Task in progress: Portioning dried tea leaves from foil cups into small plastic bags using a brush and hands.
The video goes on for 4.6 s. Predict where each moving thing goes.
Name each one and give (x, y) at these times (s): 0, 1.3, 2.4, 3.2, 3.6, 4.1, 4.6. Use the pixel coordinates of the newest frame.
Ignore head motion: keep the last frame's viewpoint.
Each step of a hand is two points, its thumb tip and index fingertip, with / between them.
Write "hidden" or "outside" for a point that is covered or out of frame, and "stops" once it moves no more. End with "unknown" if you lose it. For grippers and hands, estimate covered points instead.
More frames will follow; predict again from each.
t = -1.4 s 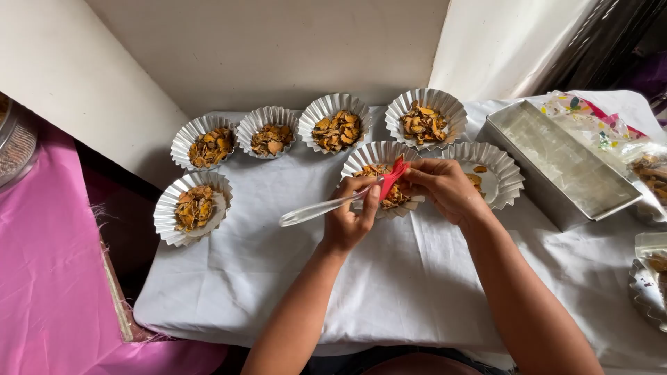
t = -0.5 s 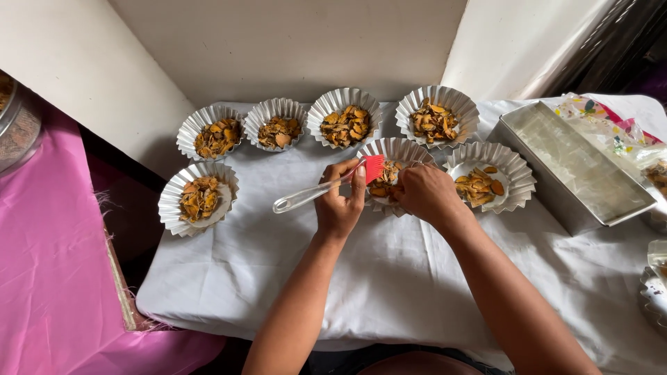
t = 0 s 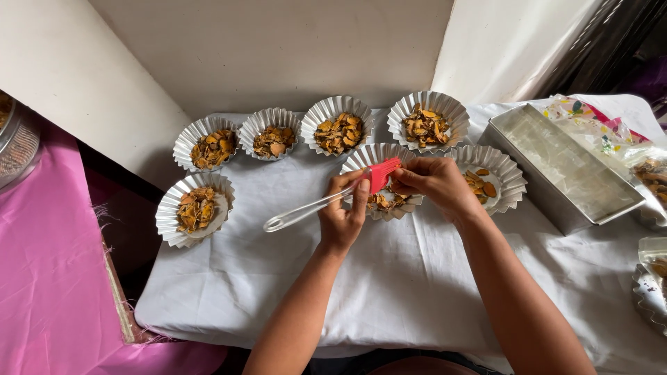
red silicone brush with clear handle: (336, 196) (314, 189) (343, 192) (328, 188) (327, 191) (338, 196) (326, 191)
left hand: (366, 182)/(361, 173) (338, 170)/(333, 163) (370, 181)/(366, 175) (355, 174)/(350, 166) (356, 177)/(351, 169) (367, 183)/(364, 175) (352, 176)/(348, 167)
right hand: (394, 170)/(394, 172) (370, 186)/(374, 172) (402, 169)/(397, 161) (398, 191)/(403, 190) (392, 171)/(392, 167) (419, 155)/(418, 151) (406, 181)/(396, 173)

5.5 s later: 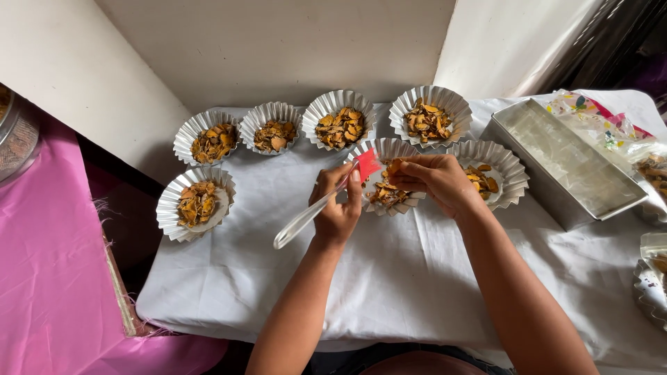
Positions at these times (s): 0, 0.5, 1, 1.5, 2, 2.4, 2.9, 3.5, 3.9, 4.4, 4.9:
left hand: (355, 174)/(352, 165) (358, 172)/(352, 163) (357, 170)/(351, 161) (356, 169)/(352, 161) (363, 175)/(359, 166) (359, 172)/(356, 163) (358, 170)/(353, 161) (362, 170)/(357, 162) (354, 175)/(348, 165) (368, 174)/(364, 167) (360, 170)/(356, 165)
right hand: (401, 165)/(394, 162) (492, 171)/(504, 182) (386, 204)/(392, 190) (396, 179)/(392, 174) (399, 168)/(401, 157) (465, 163)/(473, 156) (404, 203)/(407, 198) (394, 188)/(396, 182) (398, 162)/(396, 157) (401, 161)/(397, 156) (440, 154)/(438, 147)

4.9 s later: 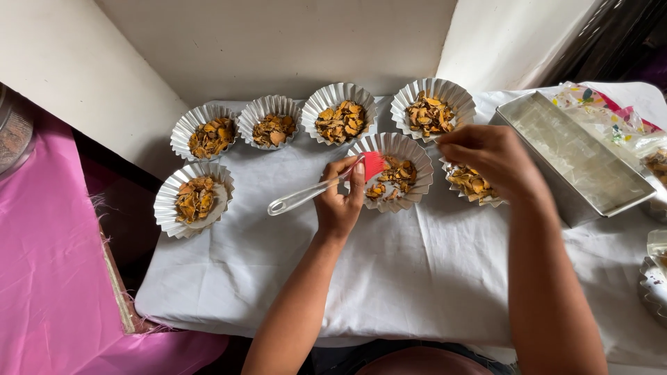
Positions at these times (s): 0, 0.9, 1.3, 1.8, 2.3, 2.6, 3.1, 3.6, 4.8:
small dried tea leaf piece: hidden hidden hidden (423, 209) (423, 209) (423, 209) (412, 187) (401, 164) hidden
left hand: (360, 166)/(356, 161) (359, 164)/(354, 157) (358, 168)/(354, 160) (367, 167)/(363, 160) (357, 165)/(354, 158) (358, 164)/(352, 156) (354, 164)/(349, 156) (361, 172)/(357, 164) (345, 159)/(340, 151)
right hand: (443, 149)/(441, 142) (397, 182)/(403, 183) (397, 161)/(397, 155) (399, 159)/(400, 152) (480, 164)/(474, 152) (432, 211)/(432, 220) (424, 206)/(423, 214) (401, 165)/(400, 164) (382, 189)/(382, 180)

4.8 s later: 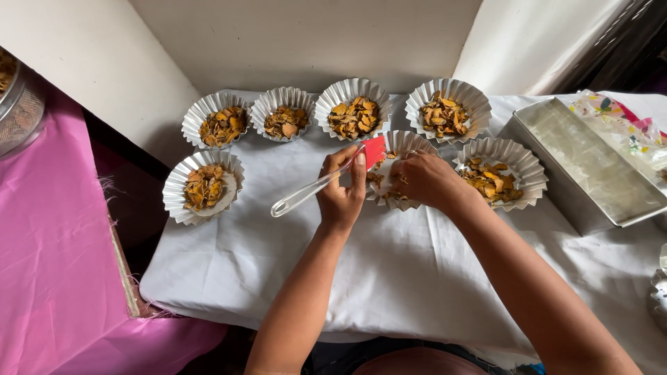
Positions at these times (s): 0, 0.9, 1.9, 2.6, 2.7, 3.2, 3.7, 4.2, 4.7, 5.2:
red silicone brush with clear handle: (331, 177) (336, 179) (346, 184) (341, 180) (341, 180) (356, 185) (346, 179) stops
left hand: (360, 155)/(355, 146) (368, 162)/(363, 153) (376, 167)/(369, 155) (372, 161)/(367, 152) (372, 163)/(367, 152) (391, 171)/(386, 162) (375, 167)/(369, 157) (372, 162)/(367, 154) (382, 167)/(376, 158) (375, 165)/(371, 156)
right hand: (392, 187)/(392, 178) (419, 157)/(420, 145) (481, 166)/(480, 151) (413, 171)/(408, 164) (414, 164)/(411, 155) (413, 163)/(412, 155) (485, 166)/(486, 171) (406, 193)/(408, 193) (409, 161)/(406, 158) (436, 156)/(433, 153)

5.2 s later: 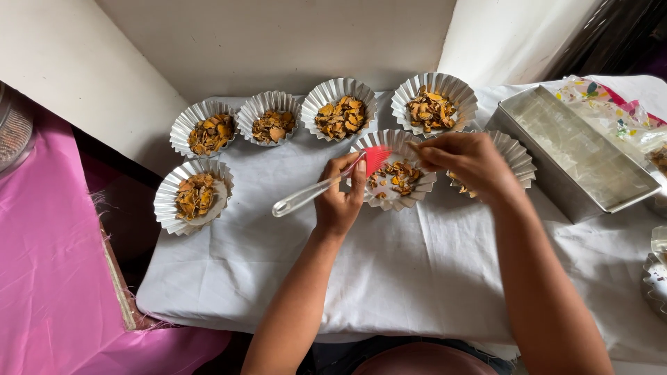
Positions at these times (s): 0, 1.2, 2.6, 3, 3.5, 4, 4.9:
red silicone brush with clear handle: (335, 180) (329, 177) (331, 180) (329, 176) (321, 176) stops
left hand: (361, 165)/(357, 156) (357, 159)/(352, 152) (363, 163)/(357, 155) (357, 161)/(352, 152) (349, 156)/(344, 147) stops
right hand: (423, 151)/(420, 149) (389, 177)/(396, 177) (421, 145)/(422, 135) (469, 151)/(465, 156) (378, 186)/(369, 183) (393, 180)/(385, 177) (394, 198)/(396, 174)

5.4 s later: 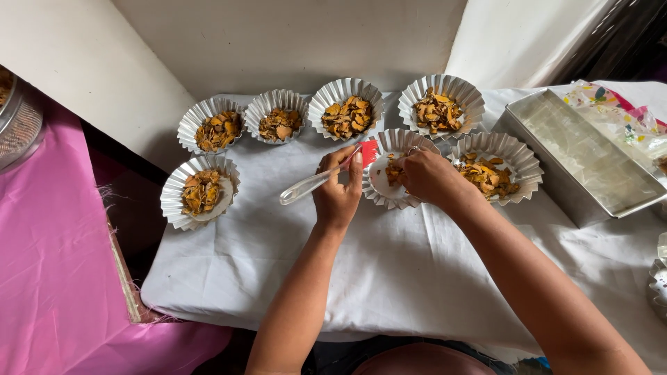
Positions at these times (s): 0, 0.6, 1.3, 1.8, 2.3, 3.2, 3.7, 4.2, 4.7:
red silicone brush with clear handle: (331, 173) (332, 173) (339, 181) (338, 177) (333, 175) (348, 174) (369, 181) (336, 171) (335, 166)
left hand: (359, 156)/(354, 147) (363, 158)/(358, 150) (371, 162)/(366, 154) (366, 163)/(361, 153) (360, 157)/(354, 148) (378, 165)/(374, 158) (401, 183)/(397, 173) (365, 156)/(361, 146) (361, 154)/(356, 143)
right hand: (401, 181)/(400, 171) (411, 152)/(408, 146) (412, 154)/(408, 145) (493, 156)/(489, 153) (383, 184)/(386, 158) (409, 162)/(408, 158) (463, 154)/(465, 144) (405, 176)/(407, 168) (386, 176)/(387, 170)

